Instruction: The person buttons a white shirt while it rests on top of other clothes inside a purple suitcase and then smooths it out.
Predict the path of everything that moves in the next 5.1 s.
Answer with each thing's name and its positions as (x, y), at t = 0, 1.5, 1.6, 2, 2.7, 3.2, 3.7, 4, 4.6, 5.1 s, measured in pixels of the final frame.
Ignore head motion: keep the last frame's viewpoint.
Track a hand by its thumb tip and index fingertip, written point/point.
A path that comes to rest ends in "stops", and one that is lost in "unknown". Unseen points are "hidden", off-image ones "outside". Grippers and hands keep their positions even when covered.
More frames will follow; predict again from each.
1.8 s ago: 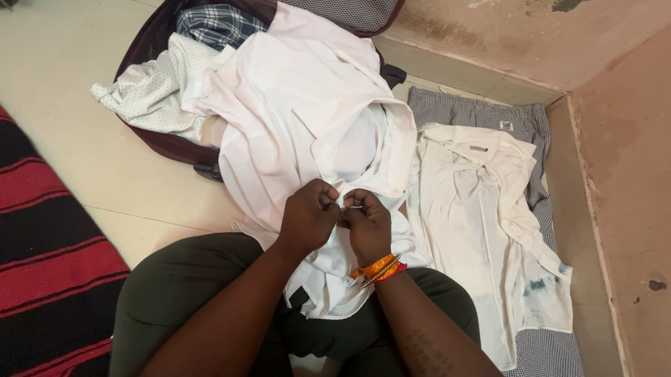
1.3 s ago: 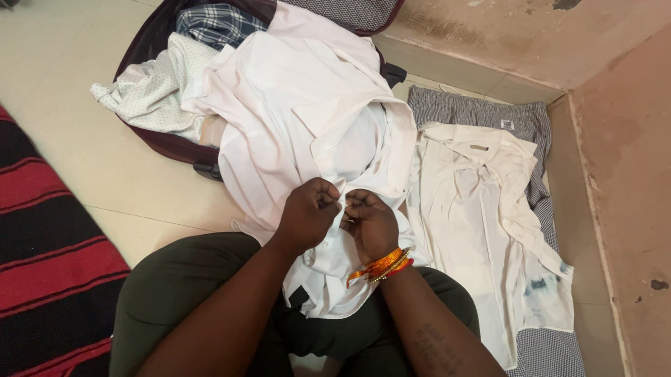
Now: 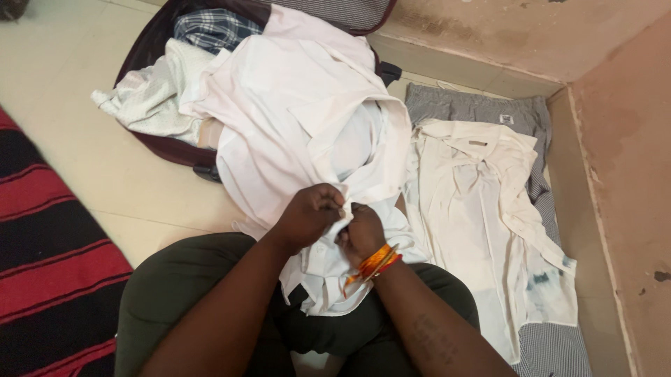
left hand: (337, 212)/(338, 203) (342, 234)/(339, 238) (339, 233)/(336, 236) (326, 225)/(330, 232) (332, 233)/(330, 230) (332, 237)/(325, 229) (337, 197)/(339, 193) (345, 214)/(344, 211) (330, 179)/(307, 163) (311, 160)/(302, 152)
right hand: (348, 207)/(338, 205) (285, 282)/(293, 279) (297, 251)/(304, 252) (293, 266)/(304, 265) (306, 229)/(312, 227) (302, 263)/(297, 260) (366, 182)/(354, 192) (376, 191)/(366, 196) (422, 177)/(411, 179) (400, 186)/(397, 173)

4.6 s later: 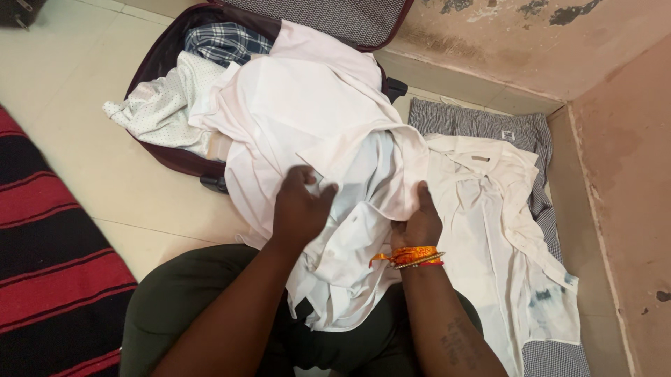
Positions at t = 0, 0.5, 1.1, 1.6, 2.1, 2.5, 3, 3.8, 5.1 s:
left hand: (336, 188)/(312, 171) (316, 168)/(308, 160) (247, 154)/(234, 129) (265, 162)/(255, 153) (243, 141)/(239, 144) (278, 158)/(255, 158) (341, 198)/(337, 187) (275, 154)/(251, 107) (331, 271)/(330, 268)
right hand: (427, 186)/(416, 188) (404, 195)/(401, 181) (450, 184)/(450, 175) (399, 201)/(441, 170) (430, 180)/(430, 182) (404, 195)/(406, 210) (350, 211)/(348, 194) (425, 185)/(450, 166) (367, 219)/(361, 210)

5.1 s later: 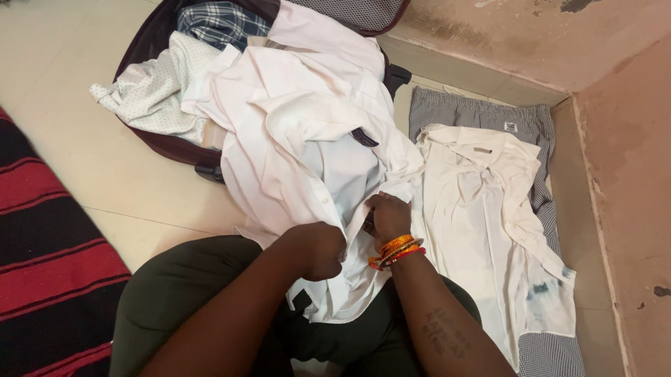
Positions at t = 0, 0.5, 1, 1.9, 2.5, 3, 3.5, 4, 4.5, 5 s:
white collared button-up shirt: (320, 176) (321, 173) (320, 164) (320, 163) (319, 159) (321, 166) stops
left hand: (332, 266)/(331, 263) (331, 202)/(313, 203) (325, 182)/(321, 183) (338, 183)/(326, 183) (334, 180)/(331, 175) (343, 196)/(347, 184) (339, 191)/(339, 183) (344, 196)/(346, 190) stops
right hand: (368, 213)/(362, 204) (370, 193)/(371, 196) (366, 192)/(368, 199) (361, 196)/(368, 205) (364, 196)/(369, 205) (352, 202)/(355, 203) stops

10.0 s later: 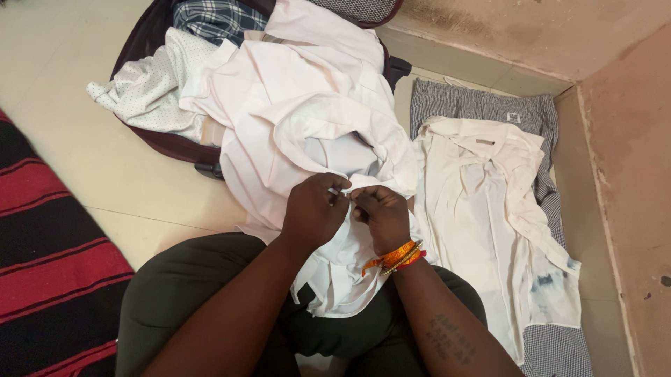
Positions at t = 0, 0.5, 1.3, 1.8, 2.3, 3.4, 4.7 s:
left hand: (344, 198)/(346, 186) (347, 202)/(350, 182) (341, 202)/(349, 171) (357, 220)/(360, 199) (345, 202)/(341, 192) (321, 170)/(318, 165) (334, 215)/(323, 200)
right hand: (359, 195)/(354, 196) (354, 196)/(353, 193) (355, 198)/(355, 187) (387, 181)/(390, 174) (353, 199)/(358, 200) (370, 184)/(378, 186) (335, 207)/(338, 206)

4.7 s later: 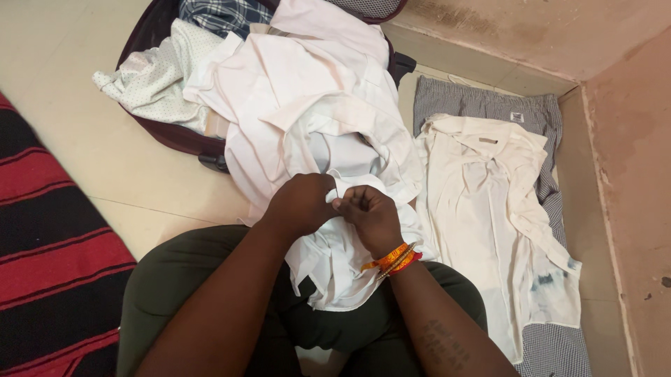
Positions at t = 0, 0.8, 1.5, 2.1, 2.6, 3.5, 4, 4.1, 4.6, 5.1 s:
left hand: (338, 211)/(328, 195) (337, 202)/(330, 194) (341, 187)/(344, 187) (343, 188)/(346, 186) (342, 188)/(338, 187) (310, 154)/(310, 155) (348, 203)/(352, 192) (352, 206)/(349, 197) (350, 198)/(345, 192) (332, 178)/(333, 173)
right hand: (339, 202)/(342, 202) (349, 200)/(346, 196) (356, 191)/(351, 194) (353, 195)/(353, 195) (351, 191)/(351, 194) (369, 189)/(367, 191) (395, 175)/(388, 177) (402, 177)/(397, 174) (356, 194)/(354, 197) (379, 183)/(373, 183)

